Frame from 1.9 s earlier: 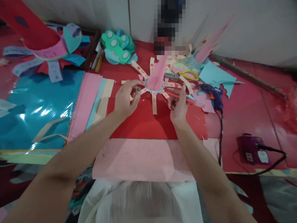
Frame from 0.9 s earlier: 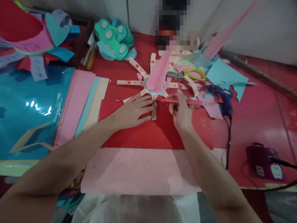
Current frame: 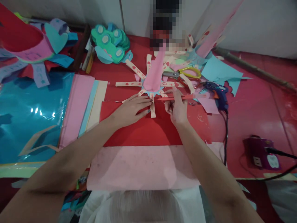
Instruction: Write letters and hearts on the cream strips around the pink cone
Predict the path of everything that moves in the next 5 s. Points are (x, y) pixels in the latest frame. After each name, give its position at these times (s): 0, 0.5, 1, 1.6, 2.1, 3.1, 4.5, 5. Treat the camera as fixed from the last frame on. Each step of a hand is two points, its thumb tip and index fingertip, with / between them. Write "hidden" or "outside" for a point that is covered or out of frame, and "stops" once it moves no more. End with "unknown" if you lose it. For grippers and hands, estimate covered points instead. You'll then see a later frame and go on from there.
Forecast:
red marker pen: (180, 98) (179, 98) (178, 98) (178, 99) (182, 98) (168, 107) (179, 106) (172, 108)
left hand: (148, 109)/(152, 104) (148, 109)/(153, 109) (148, 110)/(152, 104) (148, 109)/(151, 111) (149, 114)/(153, 103) (153, 118)/(153, 116) (158, 128)/(157, 119) (155, 119)/(156, 115)
right hand: (175, 86)/(166, 95) (174, 86)/(165, 96) (172, 87)/(165, 98) (171, 87)/(165, 98) (177, 85)/(168, 94) (161, 93)/(160, 99) (166, 91)/(156, 98) (157, 95)/(150, 100)

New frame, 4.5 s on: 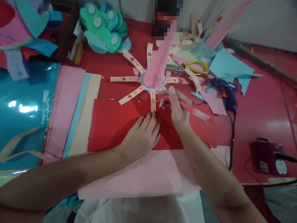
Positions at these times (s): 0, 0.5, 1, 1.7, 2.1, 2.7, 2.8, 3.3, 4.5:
red marker pen: (186, 107) (177, 109) (190, 105) (187, 105) (187, 105) (184, 101) (184, 101) (182, 101) (182, 102)
left hand: (159, 131)/(158, 120) (156, 121)/(157, 116) (148, 110)/(151, 100) (148, 113)/(151, 105) (148, 116)/(153, 97) (148, 117)/(152, 94) (148, 117)/(153, 94) (148, 116)/(154, 97) (146, 117)/(153, 98)
right hand: (170, 88)/(157, 96) (160, 94)/(150, 99) (177, 84)/(167, 88) (174, 85)/(164, 90) (173, 85)/(163, 90) (165, 88)/(168, 101) (161, 91)/(170, 105) (159, 96)/(168, 107) (159, 98)/(168, 108)

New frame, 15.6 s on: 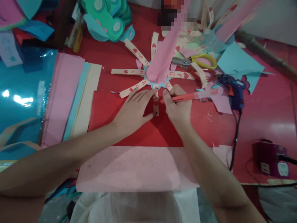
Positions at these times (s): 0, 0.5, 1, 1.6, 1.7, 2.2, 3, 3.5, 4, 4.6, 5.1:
pink paper cone with cream strips: (160, 63) (160, 63) (160, 63) (160, 63) (160, 63) (160, 63) (160, 65) (158, 26) (163, 44) (182, 48) (186, 33)
red marker pen: (189, 96) (189, 96) (195, 92) (197, 92) (198, 92) (208, 101) (206, 101) (203, 99) outside hidden outside
left hand: (150, 112)/(157, 92) (149, 112)/(157, 92) (151, 112)/(157, 92) (153, 104)/(156, 95) (152, 101)/(151, 110) (159, 114)/(140, 124) (167, 61)/(157, 32) outside outside outside (209, 20)/outside
right hand: (164, 90)/(173, 102) (163, 92)/(174, 103) (173, 80)/(180, 97) (182, 78)/(181, 94) (185, 77)/(182, 93) (215, 78)/(207, 86) (212, 79)/(203, 85) (212, 79)/(200, 79) unknown

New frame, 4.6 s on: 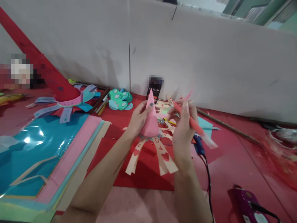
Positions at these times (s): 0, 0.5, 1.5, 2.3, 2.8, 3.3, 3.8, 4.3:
pink paper cone with cream strips: (150, 124) (150, 121) (150, 119) (152, 128) (155, 126) (155, 128) (155, 124) (156, 127)
red marker pen: (194, 125) (178, 123) (179, 124) (183, 123) (179, 124) stops
left hand: (153, 103)/(154, 103) (159, 116)/(161, 108) (147, 103)/(153, 103) (162, 114)/(163, 112) (160, 118)/(162, 111) (162, 114)/(163, 114) (163, 118)/(163, 111) (164, 119)/(163, 111)
right hand: (184, 104)/(174, 104) (161, 108)/(164, 108) (163, 108)/(167, 107) (169, 105)/(167, 102) (161, 110)/(164, 104) (163, 108)/(166, 105) (163, 108)/(165, 104) (166, 108)/(167, 103)

